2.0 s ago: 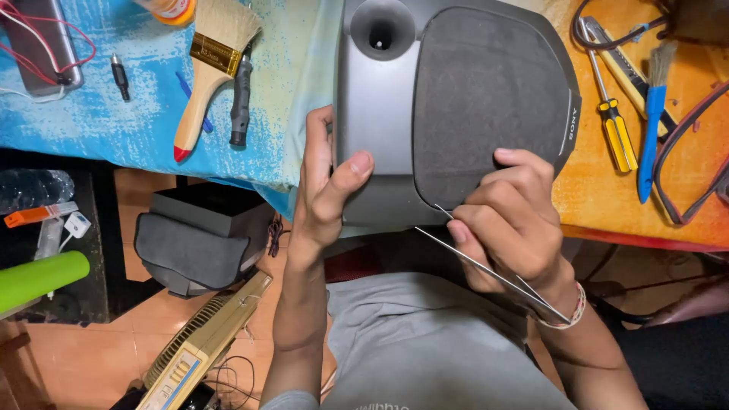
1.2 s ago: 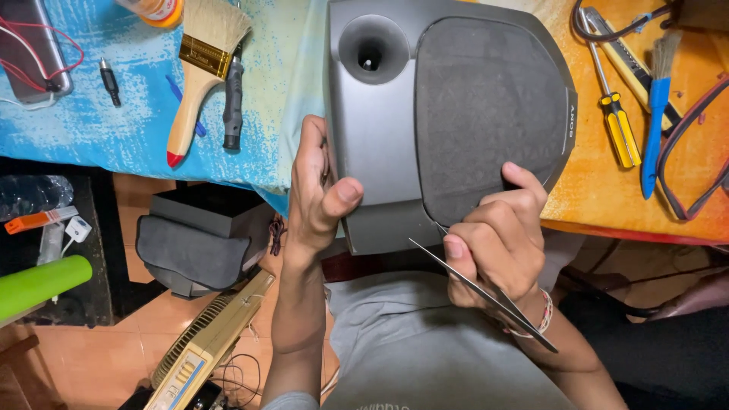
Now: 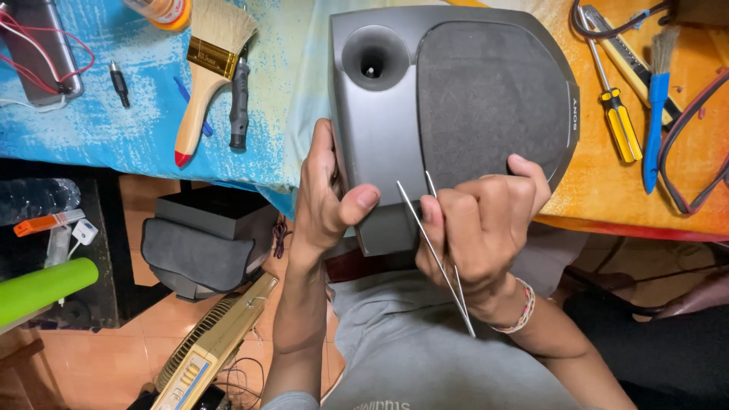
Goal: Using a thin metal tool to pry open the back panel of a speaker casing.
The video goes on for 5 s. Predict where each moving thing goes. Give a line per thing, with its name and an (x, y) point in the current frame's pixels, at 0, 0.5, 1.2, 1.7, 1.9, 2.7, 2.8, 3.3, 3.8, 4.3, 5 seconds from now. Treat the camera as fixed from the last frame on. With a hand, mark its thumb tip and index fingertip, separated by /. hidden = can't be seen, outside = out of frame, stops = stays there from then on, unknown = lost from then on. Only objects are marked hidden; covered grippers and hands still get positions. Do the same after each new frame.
gray Sony speaker: (448, 126) (448, 122) (450, 127) (448, 120) (444, 114) (444, 112) (446, 114) (454, 116) (463, 118) (465, 116) (451, 137)
metal tweezers: (441, 260) (452, 283) (452, 274) (438, 259) (446, 261) (444, 271) (437, 266) (460, 269) (445, 267) (455, 260) (441, 266)
left hand: (377, 188)/(348, 153) (369, 179)/(346, 151) (378, 191)/(347, 156) (389, 215)/(361, 141) (390, 220)/(356, 106) (392, 230)/(349, 102) (393, 235)/(347, 108) (402, 241)/(356, 119) (414, 252)/(356, 134) (415, 263)/(362, 141) (329, 172)/(355, 131)
right hand: (433, 203)/(441, 211) (440, 220)/(446, 234) (441, 210)/(447, 225) (429, 185)/(446, 218) (436, 194)/(441, 211) (432, 204)/(443, 217) (423, 199)/(439, 212) (451, 208)/(455, 211) (437, 192)/(448, 204) (437, 181)/(450, 196) (403, 197)/(436, 210)

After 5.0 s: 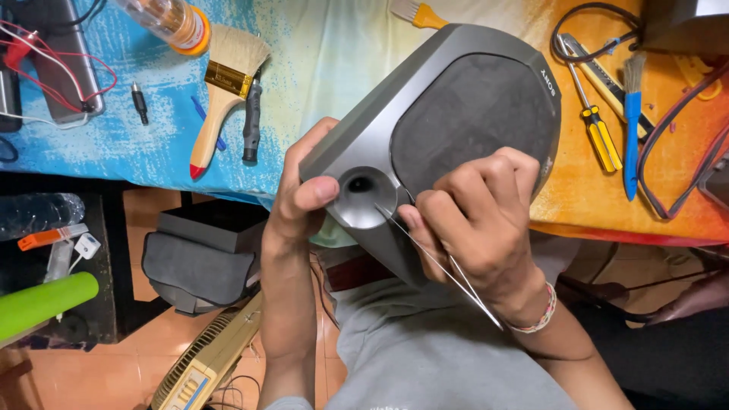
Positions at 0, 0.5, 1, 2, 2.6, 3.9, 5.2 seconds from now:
gray Sony speaker: (447, 150) (435, 149) (443, 151) (446, 152) (450, 164) (463, 153) (446, 142)
metal tweezers: (441, 266) (461, 261) (460, 287) (462, 305) (483, 333) (493, 331) (455, 314)
left hand: (336, 182)/(358, 145) (326, 217)/(341, 166) (345, 232)/(379, 142) (352, 251)/(366, 139) (370, 272)/(368, 182) (391, 281)/(385, 168) (382, 245)/(360, 140)
right hand: (405, 204)/(435, 215) (410, 206)/(437, 216) (416, 223)/(436, 240) (407, 238)/(431, 248) (424, 259)/(448, 269) (444, 268)/(462, 270) (396, 291)/(421, 263)

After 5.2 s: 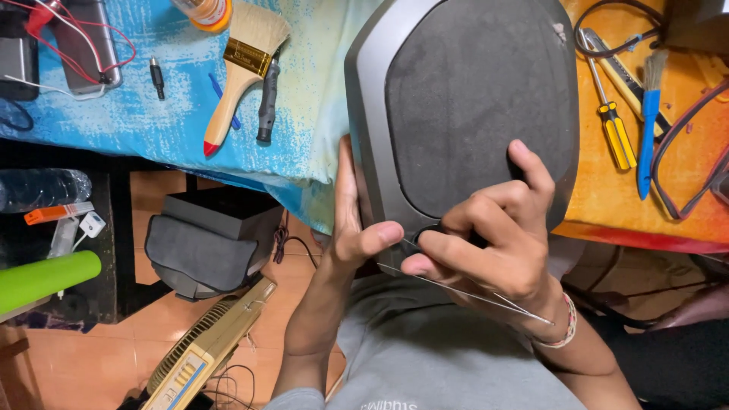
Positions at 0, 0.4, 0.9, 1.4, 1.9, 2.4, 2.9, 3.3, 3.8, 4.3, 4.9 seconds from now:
gray Sony speaker: (465, 125) (460, 133) (451, 129) (451, 130) (450, 126) (453, 125) (453, 125) (454, 125) (452, 124) (449, 127) (447, 128)
metal tweezers: (467, 294) (504, 295) (480, 306) (483, 293) (454, 289) (471, 291) (476, 291) (471, 294) (470, 286) (463, 292) (461, 298)
left hand: (395, 225)/(376, 121) (392, 221)/(366, 133) (374, 202)/(335, 142) (376, 200)/(341, 131) (380, 198)/(337, 132) (394, 223)/(339, 137) (387, 207)/(347, 133) (378, 246)/(338, 150) (383, 216)/(342, 136) (380, 191)/(337, 132) (345, 193)/(352, 142)
right hand: (409, 267)/(433, 244) (448, 247)/(466, 241) (430, 244)/(446, 244) (428, 247)/(448, 238) (412, 244)/(430, 238) (423, 245)/(438, 241) (432, 234)/(446, 241) (416, 255)/(437, 247) (418, 263)/(431, 242) (420, 234)/(437, 243) (420, 249)/(433, 241)

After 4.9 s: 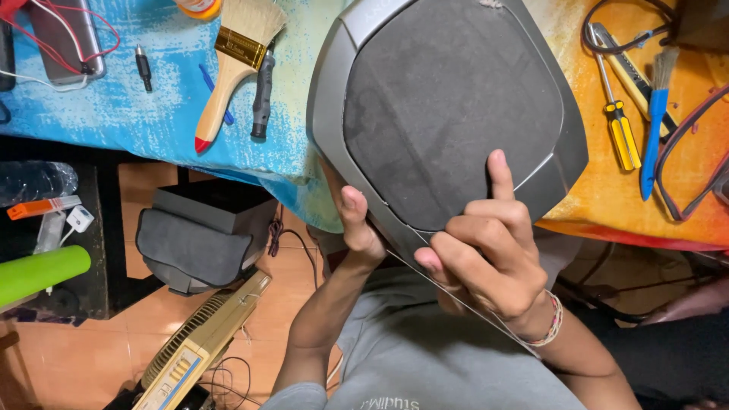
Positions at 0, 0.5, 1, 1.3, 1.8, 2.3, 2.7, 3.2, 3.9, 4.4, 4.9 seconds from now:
metal tweezers: (465, 303) (451, 312) (460, 325) (472, 316) (448, 306) (451, 302) (464, 314) (457, 306) (461, 269) (474, 283) (464, 302)
left hand: (342, 190)/(349, 137) (357, 202)/(324, 152) (338, 188)/(380, 139) (346, 199)/(399, 147) (342, 188)/(391, 142) (339, 186)/(386, 139) (350, 198)/(394, 157) (347, 197)/(352, 144) (337, 177)/(365, 134) (344, 190)/(386, 145) (346, 194)/(377, 152)
right hand: (423, 253)/(434, 242) (419, 249)/(433, 250) (412, 257)/(428, 254) (431, 259)/(445, 252) (408, 244)/(426, 240) (418, 240)/(433, 241) (415, 253)/(430, 244) (411, 251)/(430, 242) (407, 230)/(414, 229) (430, 233)/(425, 235) (430, 255)/(442, 265)

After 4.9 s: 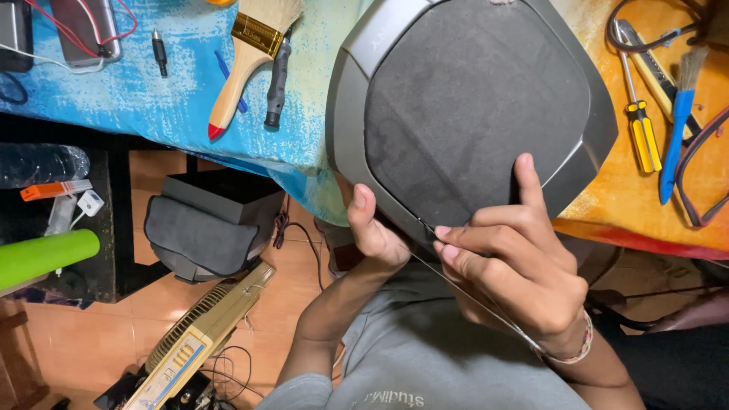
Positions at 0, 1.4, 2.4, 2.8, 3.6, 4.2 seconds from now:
metal tweezers: (474, 300) (458, 292) (425, 295) (413, 296) (432, 294) (433, 293)
left hand: (357, 187)/(389, 146) (348, 198)/(349, 148) (323, 190)/(371, 153) (335, 202)/(364, 170) (341, 199)/(386, 173) (343, 197)/(388, 169)
right hand: (441, 251)/(453, 262) (427, 232)/(438, 258) (393, 234)/(411, 259) (387, 235)/(397, 252) (402, 238)/(414, 261) (407, 239)/(418, 260)

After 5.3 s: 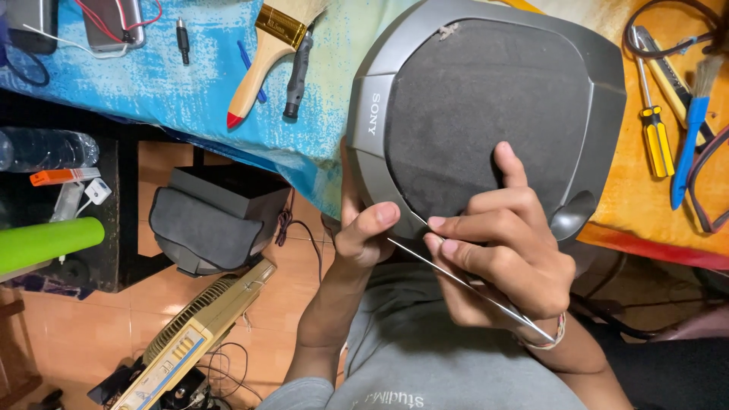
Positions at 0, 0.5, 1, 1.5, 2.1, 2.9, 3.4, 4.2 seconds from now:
gray Sony speaker: (485, 129) (485, 130) (485, 129) (498, 132) (496, 138) (507, 138) stops
metal tweezers: (470, 288) (445, 277) (456, 284) (461, 285) (453, 290) (516, 288) (484, 298) (494, 289)
left hand: (388, 206)/(368, 123) (381, 201)/(358, 128) (370, 198)/(370, 137) (376, 200)/(363, 140) (375, 201)/(378, 141) (403, 219)/(400, 128) stops
right hand: (430, 233)/(450, 256) (417, 225)/(429, 240) (423, 227)/(444, 255) (429, 231)/(442, 251) (422, 230)/(433, 246) (452, 251)/(476, 258) (448, 247)/(461, 252) (451, 233)/(470, 258)

